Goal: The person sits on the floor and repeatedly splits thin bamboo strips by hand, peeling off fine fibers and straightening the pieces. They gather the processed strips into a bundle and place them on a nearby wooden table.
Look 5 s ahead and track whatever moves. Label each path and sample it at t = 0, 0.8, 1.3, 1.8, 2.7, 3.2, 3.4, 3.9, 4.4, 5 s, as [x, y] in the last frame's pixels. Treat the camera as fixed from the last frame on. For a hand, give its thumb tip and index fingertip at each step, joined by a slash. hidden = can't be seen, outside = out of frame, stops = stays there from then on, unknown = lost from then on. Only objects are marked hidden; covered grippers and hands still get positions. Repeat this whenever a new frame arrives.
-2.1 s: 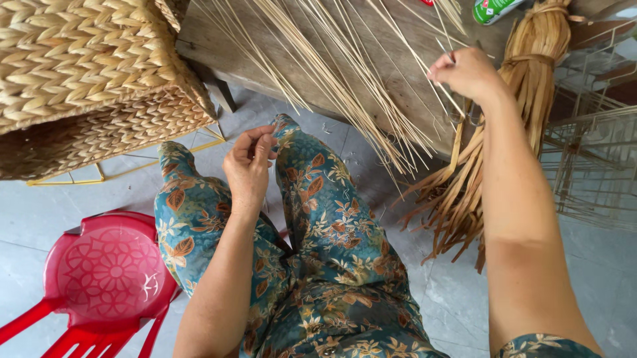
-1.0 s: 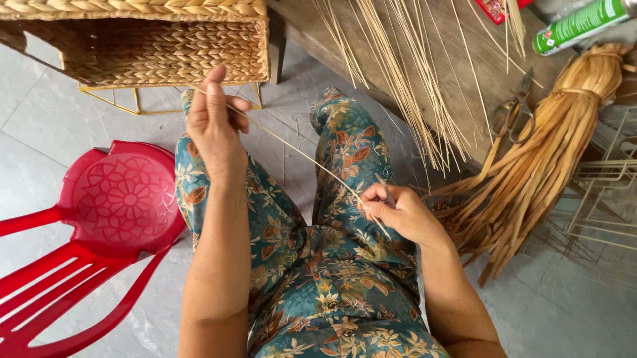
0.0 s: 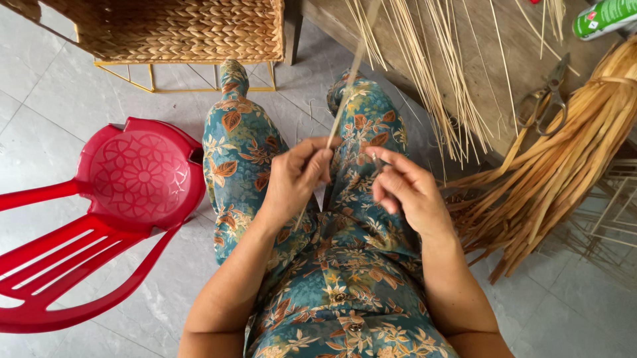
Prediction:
thin bamboo strip: [338, 117] [341, 217] [353, 199] [379, 186] [371, 186] [332, 218] [325, 201] [310, 166] [347, 186] [331, 209]
black-handled knife: [380, 167] [441, 156] [382, 177] [395, 171] [387, 185] [489, 111] [448, 136] [379, 160] [396, 174] [403, 164]
left hand: [330, 152]/[337, 141] [316, 239]/[321, 230] [334, 225]/[337, 212] [344, 236]/[344, 224] [338, 231]/[337, 223] [313, 238]/[316, 228] [295, 197]/[294, 182] [325, 183]/[331, 178] [332, 210]/[333, 191] [325, 215]/[330, 208]
right hand: [384, 176]/[371, 152] [439, 163]/[432, 153] [386, 194]/[371, 170] [396, 181]/[387, 168] [382, 188]/[369, 177] [492, 122]/[486, 109] [451, 146]/[433, 130] [384, 179]/[370, 151] [389, 178]/[381, 159] [403, 171]/[393, 161]

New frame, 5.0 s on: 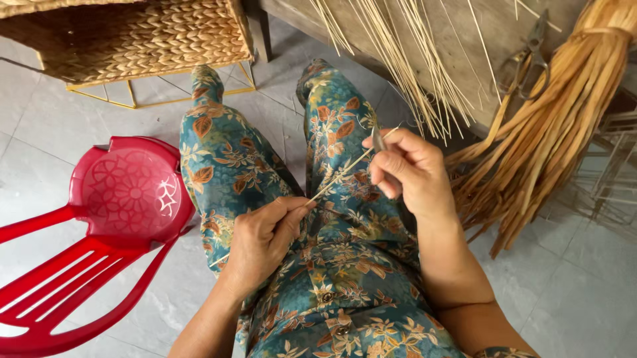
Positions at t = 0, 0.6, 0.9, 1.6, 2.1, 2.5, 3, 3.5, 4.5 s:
thin bamboo strip: [311, 202] [312, 198] [308, 205] [310, 205] [309, 199] [313, 202] [303, 199] [312, 210] [290, 155]
black-handled knife: [380, 147] [345, 177] [419, 126] [371, 151] [345, 185] [340, 174] [380, 149] [387, 136] [362, 180]
left hand: [304, 209]/[310, 201] [303, 206]/[309, 200] [297, 215]/[305, 208] [303, 213]/[310, 205] [301, 208]/[309, 205] [305, 210]/[312, 206] [295, 206]/[303, 206] [305, 215]/[312, 212] [289, 148]/[303, 152]
right hand: [380, 155]/[370, 145] [349, 185]/[338, 167] [423, 132]/[411, 124] [369, 159]/[361, 153] [347, 197]/[330, 165] [340, 183]/[332, 179] [387, 159]/[373, 139] [392, 143]/[382, 142] [346, 145]/[333, 138]

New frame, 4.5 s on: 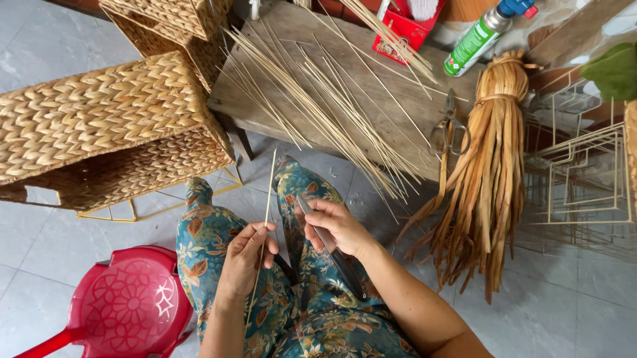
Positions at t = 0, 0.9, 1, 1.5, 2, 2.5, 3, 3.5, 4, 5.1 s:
thin bamboo strip: [264, 234] [272, 239] [279, 244] [281, 254] [258, 270] [280, 276] [289, 261] [254, 269] [232, 256] [296, 239]
black-handled knife: [327, 242] [322, 249] [303, 241] [297, 235] [345, 208] [336, 206] [309, 256] [379, 223] [318, 278] [324, 246]
left hand: [261, 229]/[274, 229] [270, 235]/[282, 237] [279, 239]/[288, 241] [274, 264]/[279, 258] [252, 278]/[259, 272] [273, 284]/[276, 280] [277, 278]/[281, 273] [248, 283]/[253, 278] [251, 255]/[252, 248] [281, 265]/[284, 259]
right hand: [307, 215]/[296, 212] [307, 230]/[289, 214] [299, 237]/[284, 224] [297, 240]/[287, 239] [344, 210]/[330, 196] [337, 212]/[326, 210] [308, 252]/[293, 240] [374, 186]/[361, 179] [304, 263]/[283, 241] [314, 236]/[300, 219]

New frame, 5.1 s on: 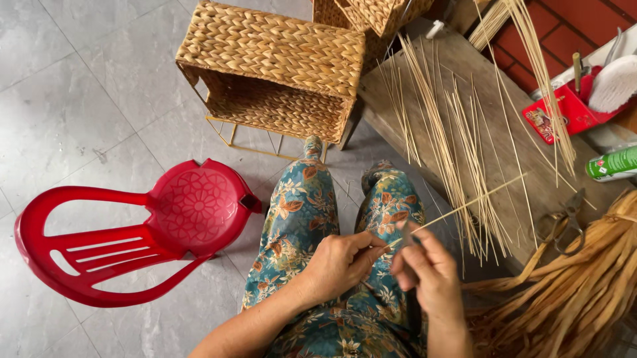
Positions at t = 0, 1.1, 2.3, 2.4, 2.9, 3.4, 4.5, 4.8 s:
thin bamboo strip: [398, 241] [390, 242] [381, 253] [379, 256] [381, 243] [382, 251] [383, 252] [373, 256]
black-handled knife: [411, 264] [407, 268] [440, 253] [454, 251] [437, 254] [456, 248] [454, 249] [487, 247]
left hand: [381, 252]/[382, 249] [379, 249]/[379, 247] [374, 260]/[372, 257] [372, 261]/[370, 259] [371, 249]/[371, 247] [372, 257]/[371, 256] [373, 258]/[372, 256] [364, 261]/[365, 260]
right hand: [410, 249]/[403, 228] [406, 258]/[398, 240] [444, 246]/[434, 231] [460, 246]/[451, 231] [437, 253]/[431, 228] [460, 242]/[451, 226] [457, 244]/[448, 229] [493, 241]/[488, 225]

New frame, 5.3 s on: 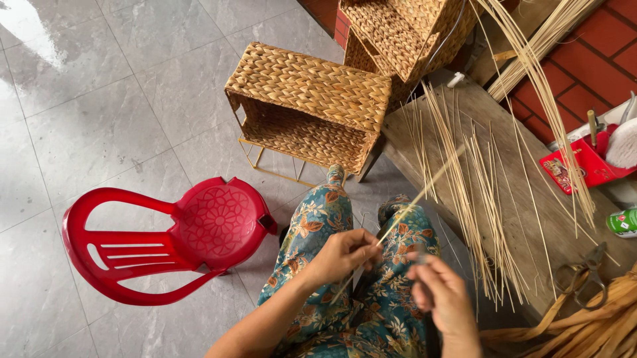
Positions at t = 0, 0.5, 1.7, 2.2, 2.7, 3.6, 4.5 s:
thin bamboo strip: [388, 233] [378, 212] [429, 193] [484, 203] hidden hidden hidden
long thin bamboo strip: [527, 179] [527, 179] [527, 179] [527, 179] [539, 189] [524, 167] [467, 196]
black-handled knife: [422, 273] [394, 281] [456, 282] [492, 263] [548, 253] [560, 237] [407, 279]
left hand: [377, 249]/[379, 249] [377, 236]/[380, 236] [402, 236]/[411, 217] [379, 225]/[385, 221] [375, 230]/[381, 226] [382, 231]/[385, 226] [398, 228]/[407, 212]
right hand: [422, 269]/[412, 258] [380, 268]/[377, 266] [441, 255]/[437, 257] [479, 238]/[477, 239] [527, 248]/[538, 253] [543, 235]/[543, 237] [396, 281]/[393, 276]

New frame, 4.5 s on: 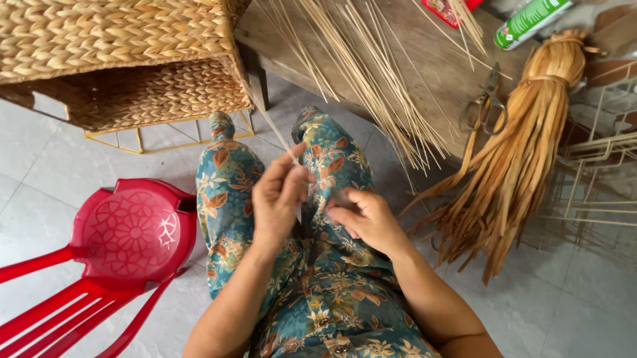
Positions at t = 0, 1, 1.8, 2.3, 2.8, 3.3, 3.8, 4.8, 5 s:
long thin bamboo strip: [282, 137] [359, 143] [273, 204] [356, 198] [295, 222] [377, 205] outside outside [235, 280]
black-handled knife: [343, 204] [332, 216] [462, 192] [336, 196] [444, 199] [334, 214] [455, 199] [354, 203] [372, 185]
left hand: [301, 168]/[302, 144] [291, 232]/[296, 218] [221, 246]/[227, 236] [258, 234]/[263, 225] [237, 245]/[243, 237] [282, 234]/[290, 226] [257, 258]/[261, 250] [274, 223]/[276, 213] [313, 232]/[323, 217]
right hand: [334, 212]/[330, 208] [328, 208]/[315, 197] [472, 154]/[464, 136] [335, 200]/[320, 191] [449, 153]/[439, 142] [337, 215]/[320, 193] [467, 156]/[459, 144] [355, 207]/[336, 175] [375, 186]/[359, 160]

